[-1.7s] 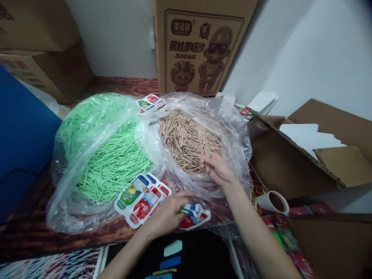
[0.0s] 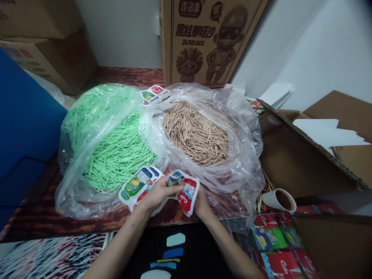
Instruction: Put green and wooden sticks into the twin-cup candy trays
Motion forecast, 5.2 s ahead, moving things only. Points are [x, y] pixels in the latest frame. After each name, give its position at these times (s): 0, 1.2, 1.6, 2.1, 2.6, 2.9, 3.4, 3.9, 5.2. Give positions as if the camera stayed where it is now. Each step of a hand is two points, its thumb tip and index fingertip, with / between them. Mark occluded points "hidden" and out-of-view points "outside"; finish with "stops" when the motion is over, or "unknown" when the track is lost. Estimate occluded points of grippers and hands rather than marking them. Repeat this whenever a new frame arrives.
green and red twin-cup candy pack: [183, 191] [159, 193] [160, 195] [161, 191] [166, 194] [165, 196] [158, 190] [149, 192] [80, 197]
small bunch of wooden-colored sticks: hidden [179, 180] [180, 182] [180, 179] [174, 165] [172, 170] [161, 181] hidden [85, 188]
left hand: [185, 187]/[184, 186] [159, 187]/[156, 187] [163, 190]/[159, 190] [162, 190]/[160, 196] [167, 192]/[166, 192] [165, 190]/[164, 190] [160, 187]/[162, 186] [154, 193]/[157, 193] [58, 187]/[73, 191]
right hand: [184, 186]/[180, 185] [176, 179]/[170, 182] [175, 181]/[170, 182] [178, 176]/[174, 177] [175, 160]/[176, 160] [170, 170]/[169, 172] [171, 182]/[164, 184] [162, 193]/[153, 189] [116, 159]/[118, 162]

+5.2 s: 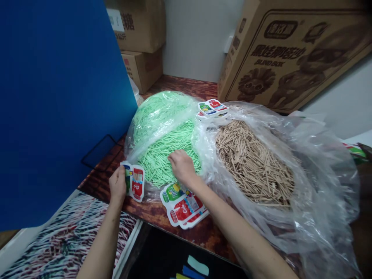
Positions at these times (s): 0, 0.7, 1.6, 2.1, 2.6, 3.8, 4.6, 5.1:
green and red twin-cup candy pack: [133, 181] [139, 183] [141, 169] [138, 174] [134, 176] stops
small bunch of wooden-colored sticks: [138, 174] [145, 177] hidden hidden [146, 173] stops
small bunch of green sticks: hidden hidden [197, 134] [200, 136] [221, 192] [252, 218] [245, 214] [241, 222]
left hand: [123, 166]/[128, 172] [127, 168]/[131, 174] [147, 166]/[146, 161] [149, 178]/[135, 166] [174, 186]/[176, 177] [225, 188]/[243, 185] [220, 195]/[219, 195] [222, 196]/[220, 196]
right hand: [170, 159]/[169, 162] [162, 156]/[160, 156] [192, 130]/[195, 129] [194, 137]/[194, 136] [217, 192]/[212, 190] [249, 216]/[239, 208] [243, 215]/[235, 211] [238, 221]/[230, 206]

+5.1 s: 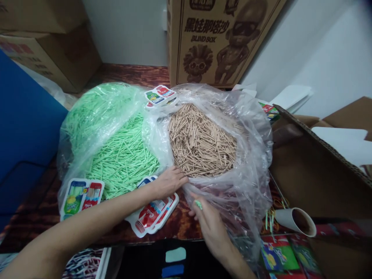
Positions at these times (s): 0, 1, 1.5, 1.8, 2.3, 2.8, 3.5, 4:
small bunch of green sticks: [199, 205] [204, 196] [211, 194] [216, 192] [223, 178] [211, 187] [197, 190] [192, 198]
left hand: [183, 184]/[182, 185] [184, 185]/[189, 179] [186, 180]/[191, 175] [185, 179]/[190, 175] [184, 180]/[190, 176] [184, 182]/[191, 177] [181, 200]/[187, 188] [140, 205]/[141, 207]
right hand: [196, 205]/[189, 193] [208, 197]/[200, 189] [213, 180]/[209, 182] [219, 195]/[211, 184] [224, 177]/[221, 181] [213, 186]/[206, 182] [192, 186]/[191, 191] [189, 198]/[183, 198]

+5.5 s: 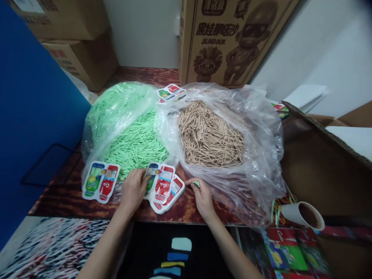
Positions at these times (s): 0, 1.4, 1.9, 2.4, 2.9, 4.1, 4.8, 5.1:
green and red twin-cup candy pack: [159, 182] [175, 205] [184, 205] [184, 200] [179, 204] [177, 193] [204, 215] [184, 202]
small bunch of green sticks: [196, 184] [194, 182] [197, 168] [173, 179] hidden hidden hidden hidden
small bunch of wooden-colored sticks: hidden hidden hidden hidden hidden hidden [225, 138] [217, 156]
left hand: [149, 175]/[149, 175] [162, 194]/[167, 196] [170, 192]/[174, 196] [170, 188]/[175, 187] [179, 208]/[181, 200] [181, 191]/[177, 193] [206, 213]/[204, 212] [187, 201]/[185, 199]
right hand: [193, 184]/[188, 185] [189, 181]/[184, 183] [196, 162]/[192, 166] [177, 180]/[172, 169] [181, 191]/[191, 200] [227, 152]/[224, 150] [226, 142]/[222, 144] [216, 152]/[211, 151]

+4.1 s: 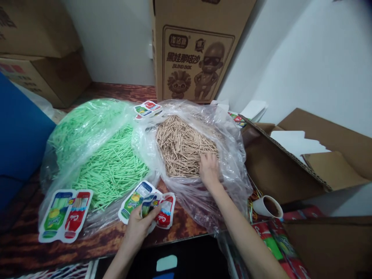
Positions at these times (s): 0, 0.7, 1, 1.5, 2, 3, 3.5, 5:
green and red twin-cup candy pack: [158, 209] [186, 227] [166, 218] [134, 207] [135, 207] [144, 209] [153, 214] [138, 211]
small bunch of wooden-colored sticks: hidden [200, 148] [193, 166] [179, 203] [179, 205] [175, 202] [171, 196] hidden
left hand: [162, 206]/[159, 209] [187, 224]/[186, 224] [169, 216]/[167, 214] [139, 206]/[137, 201] [141, 206]/[138, 201] [146, 210]/[146, 206] [157, 213]/[156, 214] [145, 202]/[148, 201]
right hand: [203, 161]/[200, 159] [201, 152]/[198, 154] [191, 163]/[188, 162] [173, 203]/[169, 204] [174, 204]/[169, 208] [169, 200]/[166, 207] [168, 196]/[164, 201] [155, 203]/[149, 203]

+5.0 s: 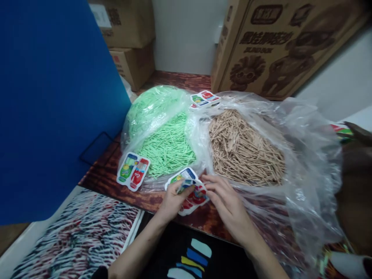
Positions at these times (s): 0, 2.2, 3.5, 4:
green and red twin-cup candy pack: [192, 193] [137, 173] stops
clear plastic bag of wooden-colored sticks: [252, 152] [248, 152] [256, 143] [256, 141]
left hand: [195, 187]/[196, 187] [243, 218]/[263, 196] [242, 154]/[249, 154] [251, 158]/[252, 157]
right hand: [209, 192]/[202, 190] [267, 211]/[265, 190] [262, 181]/[266, 168] [289, 174]/[280, 171]

